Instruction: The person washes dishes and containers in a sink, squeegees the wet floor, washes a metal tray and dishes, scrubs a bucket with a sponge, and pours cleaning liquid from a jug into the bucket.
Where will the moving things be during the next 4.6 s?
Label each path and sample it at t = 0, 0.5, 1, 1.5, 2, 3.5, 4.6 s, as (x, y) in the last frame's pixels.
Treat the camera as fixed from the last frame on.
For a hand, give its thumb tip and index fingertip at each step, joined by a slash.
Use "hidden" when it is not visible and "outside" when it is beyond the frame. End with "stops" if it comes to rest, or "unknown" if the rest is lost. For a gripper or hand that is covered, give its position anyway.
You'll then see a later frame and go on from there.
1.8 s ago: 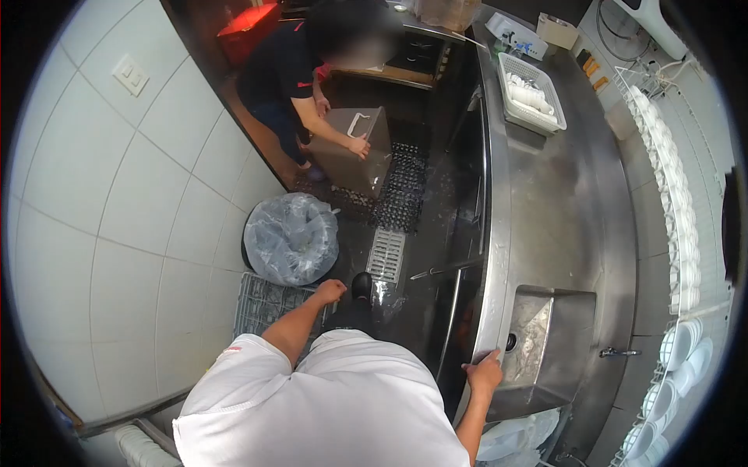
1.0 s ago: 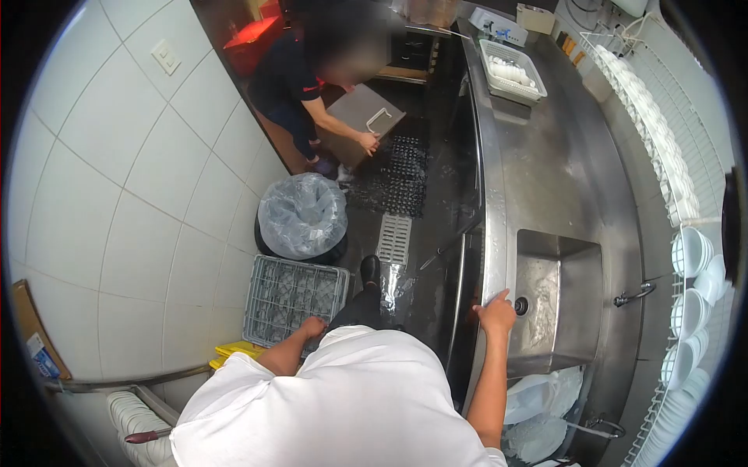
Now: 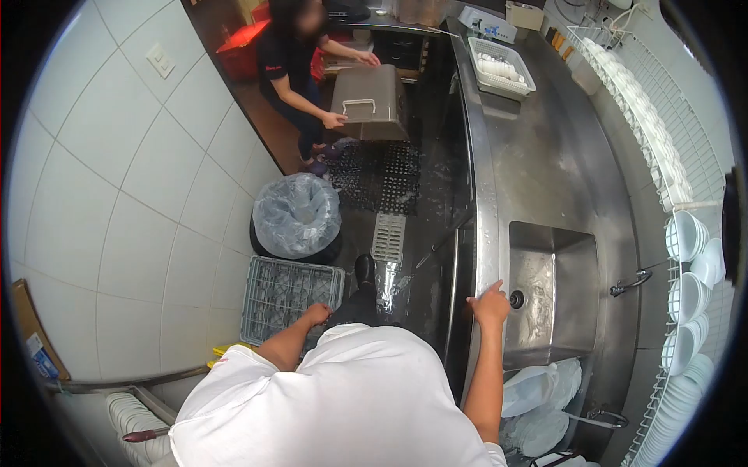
cut white plastic jug scoop: (526, 389) (526, 389) (526, 389) (522, 389) (528, 424) (563, 400) (613, 374)
left hand: (332, 310)/(331, 313) (333, 312)/(332, 313) (334, 304)/(332, 306) (397, 290)/(398, 289) (483, 330)/(491, 319) (408, 410)/(411, 401) (366, 399)/(366, 392)
right hand: (469, 300)/(505, 281) (469, 300)/(505, 282) (515, 357)/(530, 355) (543, 396)/(550, 396) (512, 437)/(510, 450) (567, 415)/(554, 417) (612, 389)/(597, 392)

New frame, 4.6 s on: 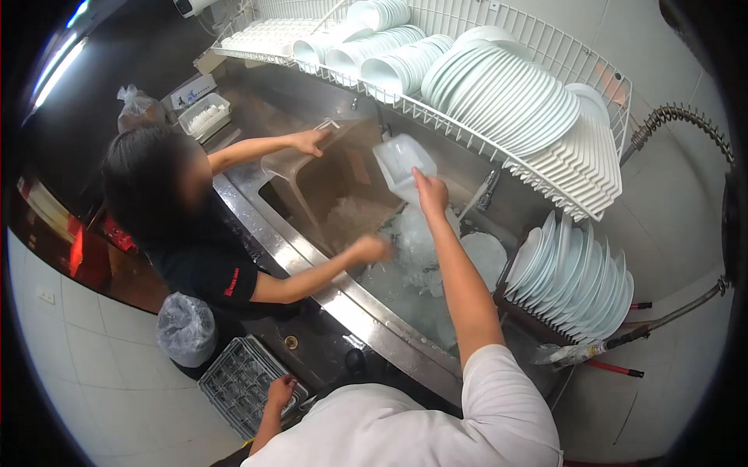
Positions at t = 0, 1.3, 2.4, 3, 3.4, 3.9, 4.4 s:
cut white plastic jug scoop: (404, 165) (396, 187) (449, 274) (379, 218) (329, 178) (418, 241) (445, 268)
left hand: (296, 382)/(294, 378) (333, 403)/(331, 396) (338, 391)/(334, 385) (301, 410)/(297, 408) (310, 424)/(307, 421) (319, 427)/(316, 423) (361, 317)/(362, 309)
right hand: (414, 170)/(419, 188) (400, 178)/(411, 186) (423, 290)/(434, 293) (389, 213)/(397, 225) (333, 159)/(339, 169) (402, 221)/(419, 224) (416, 292)/(427, 294)

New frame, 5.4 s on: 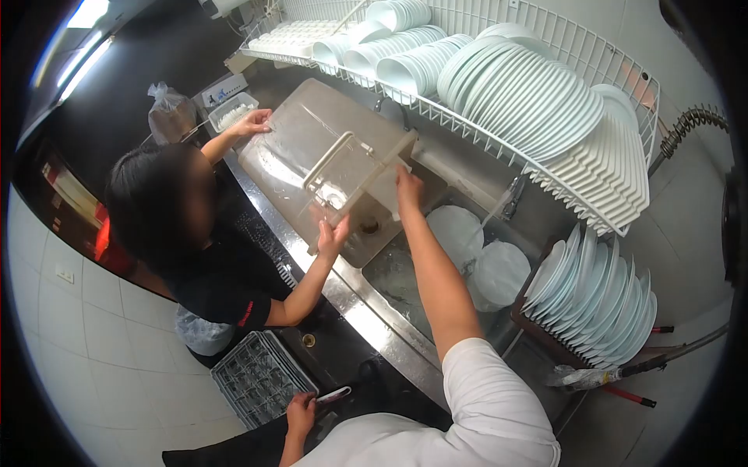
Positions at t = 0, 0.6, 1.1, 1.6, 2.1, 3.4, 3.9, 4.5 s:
cut white plastic jug scoop: (388, 187) (435, 237) (458, 297) (455, 305) (442, 317) (374, 203) (406, 192) (464, 304)
left hand: (314, 401)/(313, 396) (324, 393)/(324, 389) (311, 391)/(311, 391) (328, 418)/(326, 416) (338, 428)/(337, 427) (327, 432)/(327, 431) (330, 427)/(329, 427) (344, 397)/(345, 393)
right hand: (397, 167)/(395, 183) (450, 248)/(449, 262) (458, 319)/(466, 327) (441, 329)/(448, 329) (435, 342)/(441, 341) (385, 191)/(395, 201) (392, 203)/(412, 203) (453, 308)/(466, 315)

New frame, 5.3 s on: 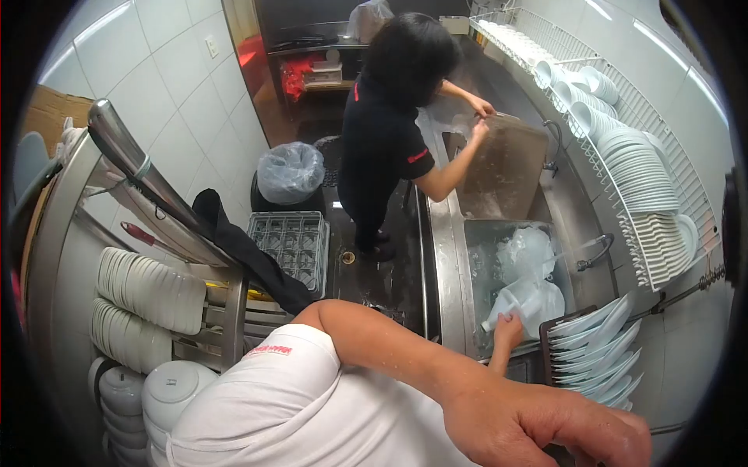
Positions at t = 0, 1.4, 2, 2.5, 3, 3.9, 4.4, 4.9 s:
right hand: (502, 314)/(511, 313) (484, 333)/(487, 332) (476, 319)/(478, 315) (485, 346)/(487, 345) (491, 355)/(491, 355) (476, 344)/(477, 343) stops

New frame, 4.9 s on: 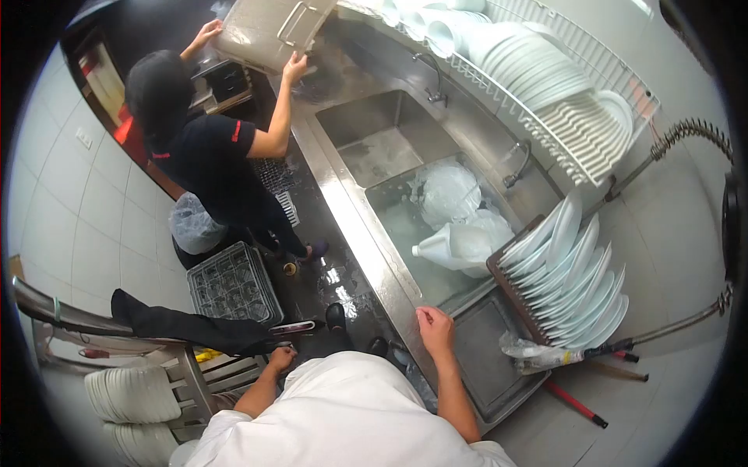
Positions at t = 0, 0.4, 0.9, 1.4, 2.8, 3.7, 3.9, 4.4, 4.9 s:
left hand: (296, 353)/(294, 355) (293, 342)/(293, 345) (280, 286)/(283, 287) (265, 251)/(266, 255) (247, 253)/(248, 258) (240, 222)/(237, 229) (233, 213)/(233, 219) (232, 256)/(235, 259) (226, 240)/(229, 244)
right hand: (420, 311)/(422, 309) (426, 290)/(434, 280) (411, 242)/(419, 238) (440, 273)/(446, 270) (481, 185)/(486, 187) (501, 185)/(511, 199) (521, 191)/(520, 196) (478, 181)/(469, 180) (381, 113)/(381, 119)

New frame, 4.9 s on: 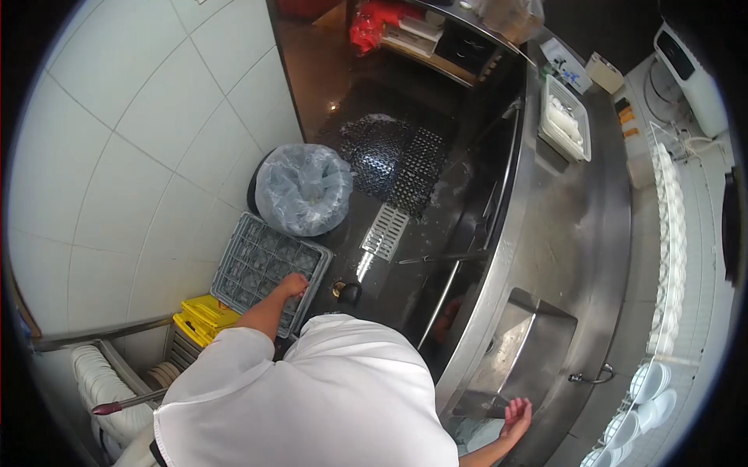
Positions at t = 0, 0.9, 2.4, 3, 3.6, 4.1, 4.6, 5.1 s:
left hand: (307, 283)/(306, 288) (322, 186)/(324, 193) (326, 123)/(331, 126) (250, 92)/(241, 104) (367, 106)/(369, 113) (453, 121)/(452, 120) (465, 146)/(463, 146) (476, 161)/(473, 158)
right hand: (533, 404)/(528, 400) (564, 189)/(566, 191) (439, 73)/(435, 80) (371, 25)/(369, 27) (349, 33)/(349, 34) (325, 55)/(323, 58) (347, 100)/(349, 101) (316, 208)/(319, 211)

